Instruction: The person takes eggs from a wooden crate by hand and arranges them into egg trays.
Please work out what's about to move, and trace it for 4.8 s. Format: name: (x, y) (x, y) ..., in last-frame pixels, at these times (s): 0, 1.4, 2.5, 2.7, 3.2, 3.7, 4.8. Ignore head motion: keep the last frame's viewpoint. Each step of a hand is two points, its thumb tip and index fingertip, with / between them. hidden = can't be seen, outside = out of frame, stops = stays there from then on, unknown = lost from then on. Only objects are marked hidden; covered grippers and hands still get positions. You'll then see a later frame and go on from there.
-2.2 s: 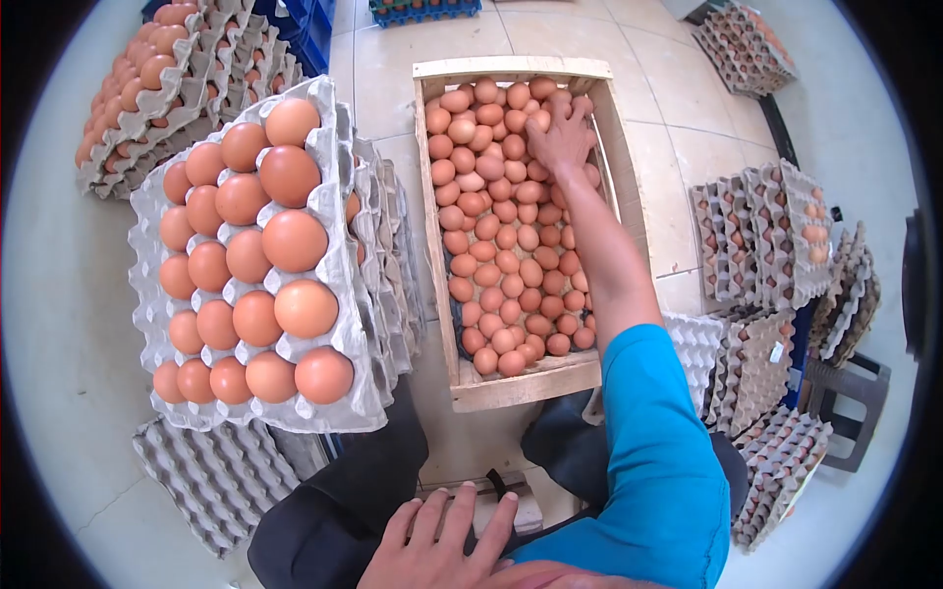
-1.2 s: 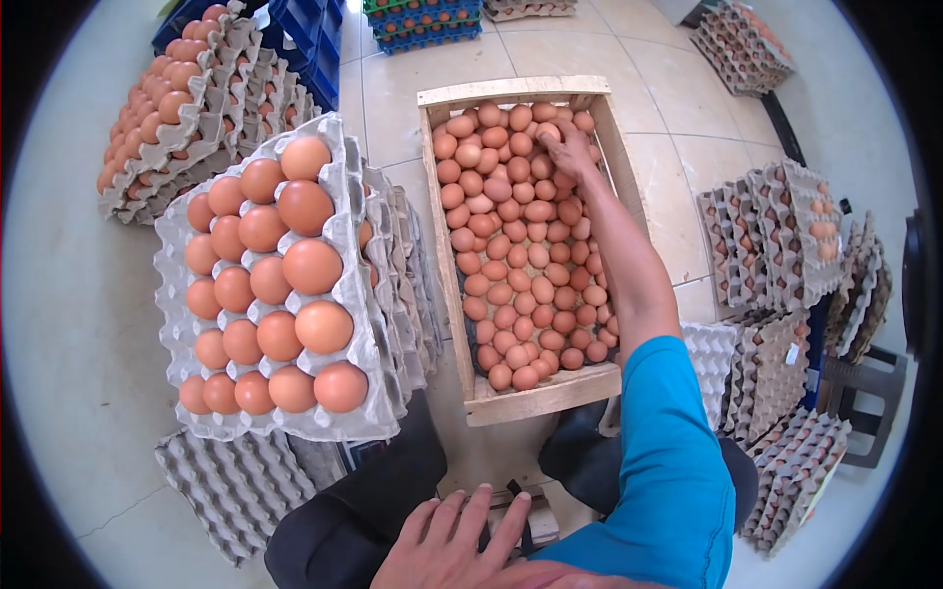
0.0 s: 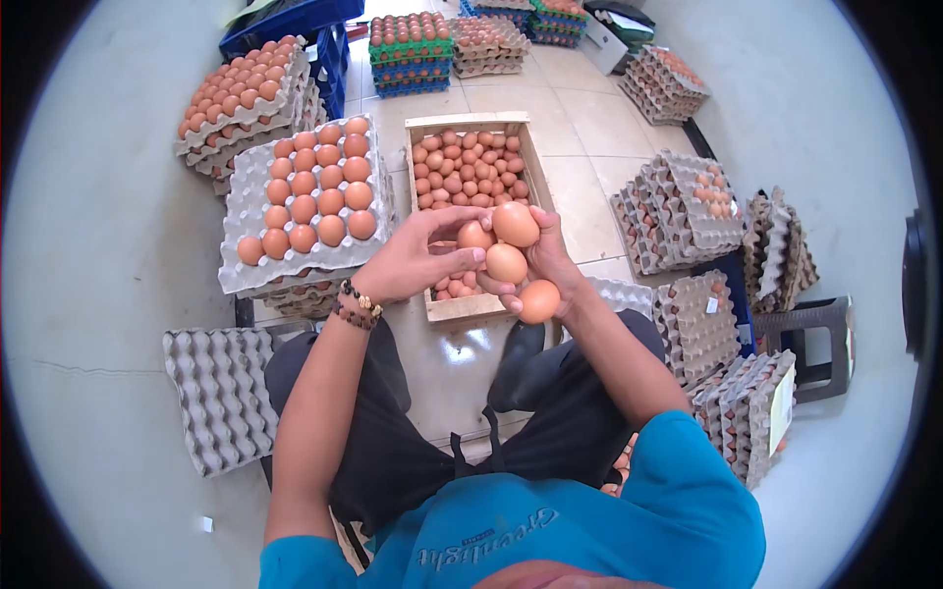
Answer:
brown egg: (474, 237) (242, 220) (252, 223) stops
brown egg: (514, 224) (516, 205) (453, 305) (471, 325) (306, 267) (201, 281) (229, 257)
brown egg: (505, 264) (502, 246) (503, 274) (497, 275) (514, 276) (613, 261) (554, 393)
brown egg: (538, 300) (527, 290) (494, 298) (495, 307) (340, 233) (215, 260) (533, 381)
left hand: (485, 254)/(489, 211) (255, 219)/(242, 207) (481, 318)/(489, 282) (495, 341)/(511, 297) (341, 251)/(335, 211) (222, 266)/(205, 247) (502, 323)/(548, 322)
right hand: (538, 194)/(487, 226) (536, 178)/(483, 209) (517, 250)/(503, 258) (507, 252)/(495, 258) (529, 251)/(510, 253) (634, 248)/(617, 232) (518, 408)/(528, 355)

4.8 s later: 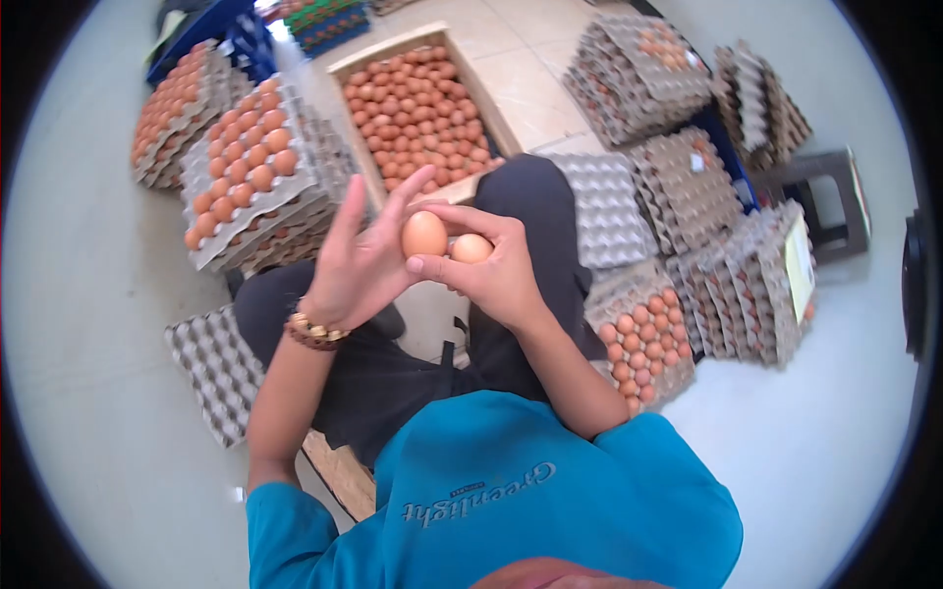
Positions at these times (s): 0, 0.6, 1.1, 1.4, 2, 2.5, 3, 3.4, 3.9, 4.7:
brown egg: (470, 250) (675, 372) (662, 383) (662, 383) hidden hidden hidden hidden hidden hidden
brown egg: (424, 236) (676, 358) (680, 394) (679, 381) hidden hidden hidden hidden hidden hidden
left hand: (343, 174)/(433, 174) (377, 134)/(388, 125) (355, 139)/(371, 123) (359, 140)/(374, 123) (372, 83)/(378, 77) (296, 171)/(299, 149) (313, 165)/(304, 144) (319, 164)/(308, 142) (327, 161)/(318, 140) (341, 156)/(330, 135)
right hand: (416, 268)/(422, 213) (683, 362)/(681, 367) (685, 383)/(678, 386) (683, 375)/(686, 376) (631, 132)/(633, 123) (419, 110)/(422, 114) (415, 93)/(421, 98) (397, 88)/(413, 83) (389, 87)/(405, 75) (389, 85)/(407, 67)

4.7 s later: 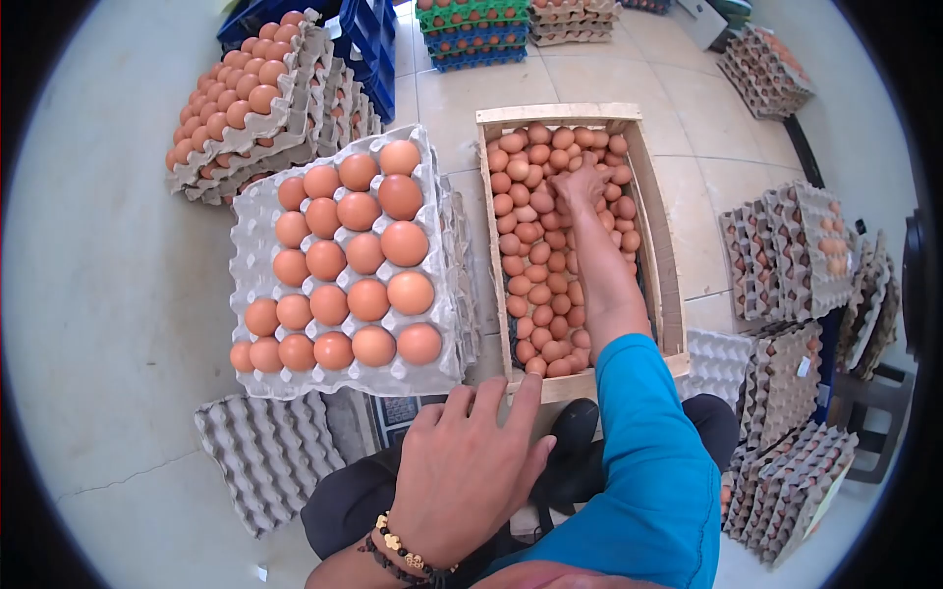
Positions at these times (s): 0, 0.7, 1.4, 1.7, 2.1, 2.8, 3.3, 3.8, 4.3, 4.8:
brown egg: hidden hidden (629, 215) (644, 419) (664, 557) outside (243, 559) (225, 500) (216, 443) outside
brown egg: hidden hidden (589, 216) (585, 389) (599, 525) (620, 523) (638, 520) (628, 459) (600, 487) (578, 534)
brown egg: hidden hidden (606, 237) (609, 405) (618, 519) (651, 539) (641, 517) (624, 469) (613, 489) (610, 513)
brown egg: hidden hidden (626, 228) (642, 386) (651, 504) (678, 511) (273, 459) (244, 282) (248, 293) (253, 307)
left hand: (543, 445)/(529, 384) (551, 445)/(539, 390) (554, 432)/(547, 378) (606, 417)/(616, 354) (665, 507)/(680, 460) (670, 557)/(692, 502) (309, 476)/(258, 409) (258, 292)/(241, 260) (181, 360)/(231, 330) (565, 557)/(555, 498)
right hand: (558, 180)/(585, 160) (578, 169)/(595, 162) (637, 226)/(606, 198) (663, 409)/(604, 352) (674, 534)/(628, 487) (724, 521)/(655, 529) (657, 531)/(648, 481) (642, 472)/(641, 417) (622, 501)/(594, 442) (547, 556)/(570, 516)

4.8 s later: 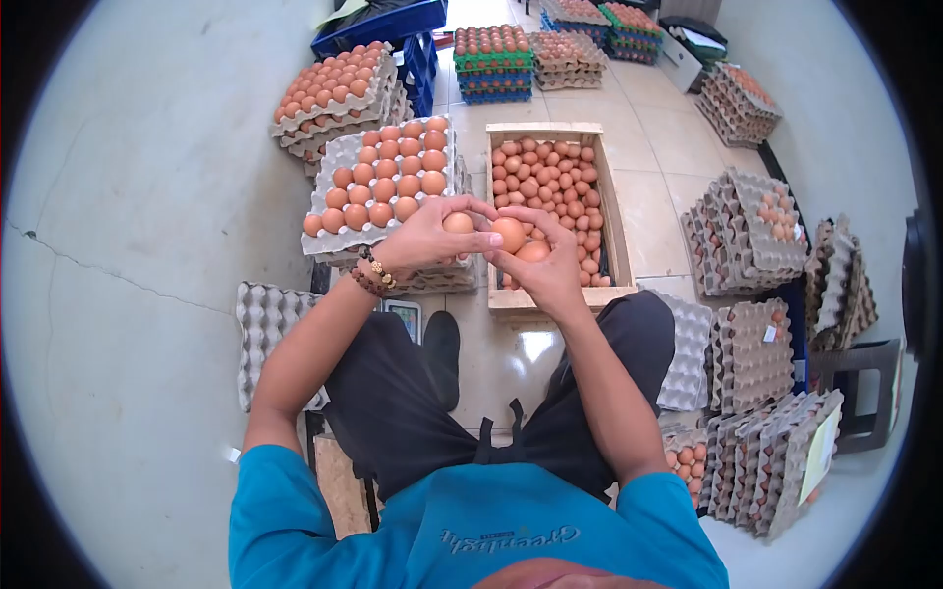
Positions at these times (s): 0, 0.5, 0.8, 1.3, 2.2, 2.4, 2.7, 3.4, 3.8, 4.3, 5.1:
brown egg: (458, 225) (447, 247) (362, 221) (289, 191) (319, 202) stops
brown egg: (507, 234) (475, 224) (384, 198) (306, 190) (486, 266) (588, 314) (699, 441) (648, 479) (629, 492) hidden hidden
brown egg: (533, 253) (512, 255) (501, 251) (497, 252) (516, 283) (600, 346) (682, 470) (616, 470) stops
left hand: (499, 241)/(495, 221) (467, 213)/(480, 203) (368, 186)/(391, 181) (310, 187)/(299, 186) (467, 203)/(519, 216) (490, 197)/(525, 207) (485, 214)/(496, 209) (482, 212)/(494, 204) (500, 230)/(508, 220) (545, 246)/(553, 239) (511, 302)/(513, 288)
right hand: (490, 253)/(500, 218) (542, 225)/(505, 211) (519, 237)/(495, 225) (502, 235)/(489, 230) (473, 283)/(478, 255) (597, 341)/(603, 301) (707, 448)/(708, 432) (637, 480)/(634, 479) (626, 491)/(636, 488) (679, 449)/(672, 455) (530, 204)/(539, 194)

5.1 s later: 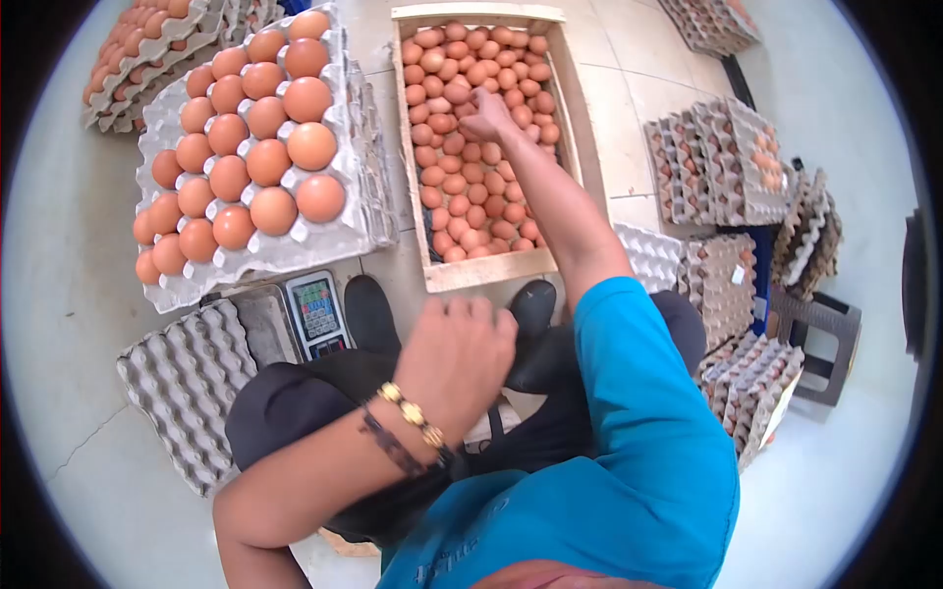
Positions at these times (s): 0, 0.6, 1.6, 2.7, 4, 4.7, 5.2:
brown egg: hidden hidden (575, 143) hidden (709, 419) (188, 92) (169, 133)
brown egg: hidden hidden (564, 97) (603, 474) hidden hidden hidden
left hand: (487, 352)/(486, 325) (479, 332)/(484, 292) (484, 316)/(478, 266) (494, 298)/(510, 259) (510, 346)/(510, 299) (546, 330)/(548, 310) (552, 310)/(551, 297)
right hand: (463, 117)/(474, 100) (442, 93)/(465, 84) (577, 83)/(545, 102) (603, 472)/(607, 471) (727, 447)/(732, 410) (155, 136)/(162, 79) (177, 25)/(166, 20)

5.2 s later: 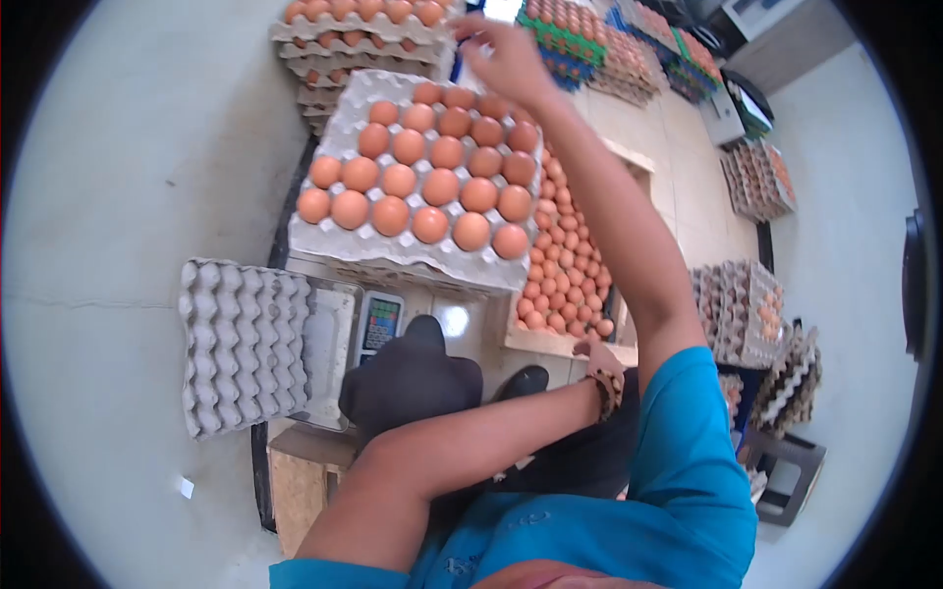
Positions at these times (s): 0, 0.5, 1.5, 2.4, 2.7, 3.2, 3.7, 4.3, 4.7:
brown egg: hidden hidden hidden (695, 390) (668, 501) (598, 552) (593, 560) (587, 568) (621, 547)
brown egg: hidden hidden hidden (659, 399) (635, 509) (573, 553) (554, 555) stops
left hand: (599, 381)/(597, 374) (579, 387)/(569, 381) (564, 380)/(557, 371) (552, 386)/(552, 365) (556, 388)/(565, 361) (554, 391)/(562, 366) (551, 390)/(558, 367) (547, 389)/(551, 366) (547, 391)/(550, 368)
right hand: (465, 45)/(454, 30) (595, 231)/(603, 230) (578, 163)/(575, 178) (717, 385)/(688, 381) (683, 503)/(662, 492) (605, 553)/(596, 547) (562, 553)/(568, 563) (599, 569)/(597, 563) (623, 545)/(627, 546)

